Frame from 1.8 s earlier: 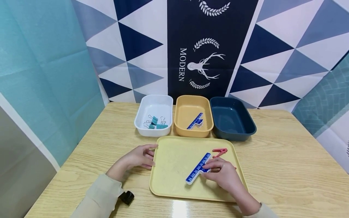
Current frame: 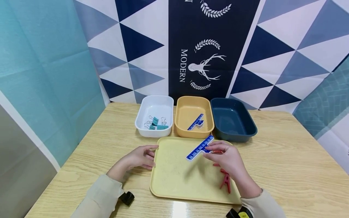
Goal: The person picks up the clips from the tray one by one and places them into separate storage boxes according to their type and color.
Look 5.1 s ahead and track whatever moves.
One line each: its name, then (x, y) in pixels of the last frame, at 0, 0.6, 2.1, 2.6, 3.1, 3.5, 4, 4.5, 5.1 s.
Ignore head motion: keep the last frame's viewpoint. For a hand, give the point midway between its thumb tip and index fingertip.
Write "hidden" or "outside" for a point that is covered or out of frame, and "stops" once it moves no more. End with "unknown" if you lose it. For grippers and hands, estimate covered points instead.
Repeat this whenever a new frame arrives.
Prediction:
long blue and white clip: (200, 148) (201, 142) (199, 126) (199, 124) (198, 121) (196, 118) (195, 116) (193, 115) (192, 113)
right hand: (210, 151) (210, 145) (206, 129) (206, 126) (204, 123) (203, 121) (202, 118) (200, 117) (200, 114)

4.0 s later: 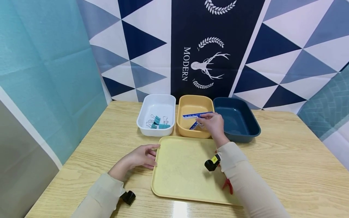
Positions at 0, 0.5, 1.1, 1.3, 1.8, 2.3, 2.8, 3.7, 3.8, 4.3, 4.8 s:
right hand: (205, 118) (202, 117) (202, 114) (205, 113) (211, 111) (214, 111) (217, 114) (220, 122) (220, 123) (222, 128) (226, 133)

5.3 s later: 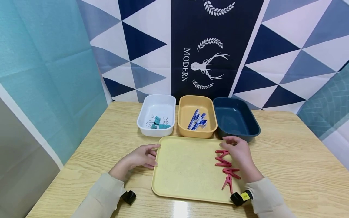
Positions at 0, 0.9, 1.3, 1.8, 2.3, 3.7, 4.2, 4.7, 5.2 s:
red clothespin: (222, 153) (219, 151) (218, 149) (219, 145) (223, 139) (236, 125) (235, 121) (234, 117) (233, 114)
right hand: (228, 141) (226, 153) (224, 151) (226, 146) (231, 140) (242, 125) (241, 120) (240, 117) (239, 114)

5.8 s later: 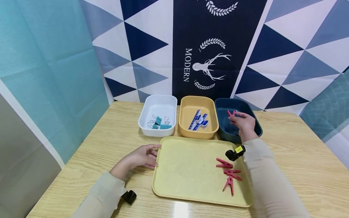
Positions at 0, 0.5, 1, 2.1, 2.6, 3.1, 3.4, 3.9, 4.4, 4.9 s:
red clothespin: (232, 114) (232, 111) (227, 120) stops
right hand: (238, 115) (238, 111) (240, 112) (241, 112) (240, 116) (239, 122) (237, 125) (235, 133) (231, 145) (226, 159)

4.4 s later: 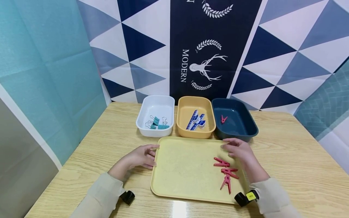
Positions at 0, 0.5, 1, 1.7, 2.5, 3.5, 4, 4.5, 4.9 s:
red clothespin: (222, 163) (222, 163) (219, 163) (223, 153) (229, 148) (233, 141) (234, 138) (237, 134) (238, 133)
right hand: (228, 144) (223, 157) (223, 162) (227, 151) (233, 144) (236, 137) (238, 135) (241, 131) (242, 130)

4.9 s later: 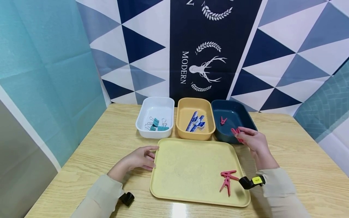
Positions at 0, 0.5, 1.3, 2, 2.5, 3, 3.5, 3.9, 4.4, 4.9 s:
red clothespin: (237, 134) (237, 132) (236, 128) (234, 125) (234, 122) (234, 120) (227, 129) stops
right hand: (242, 131) (242, 129) (242, 125) (240, 121) (240, 119) (239, 117) (242, 115) (242, 114) (244, 115) (245, 117)

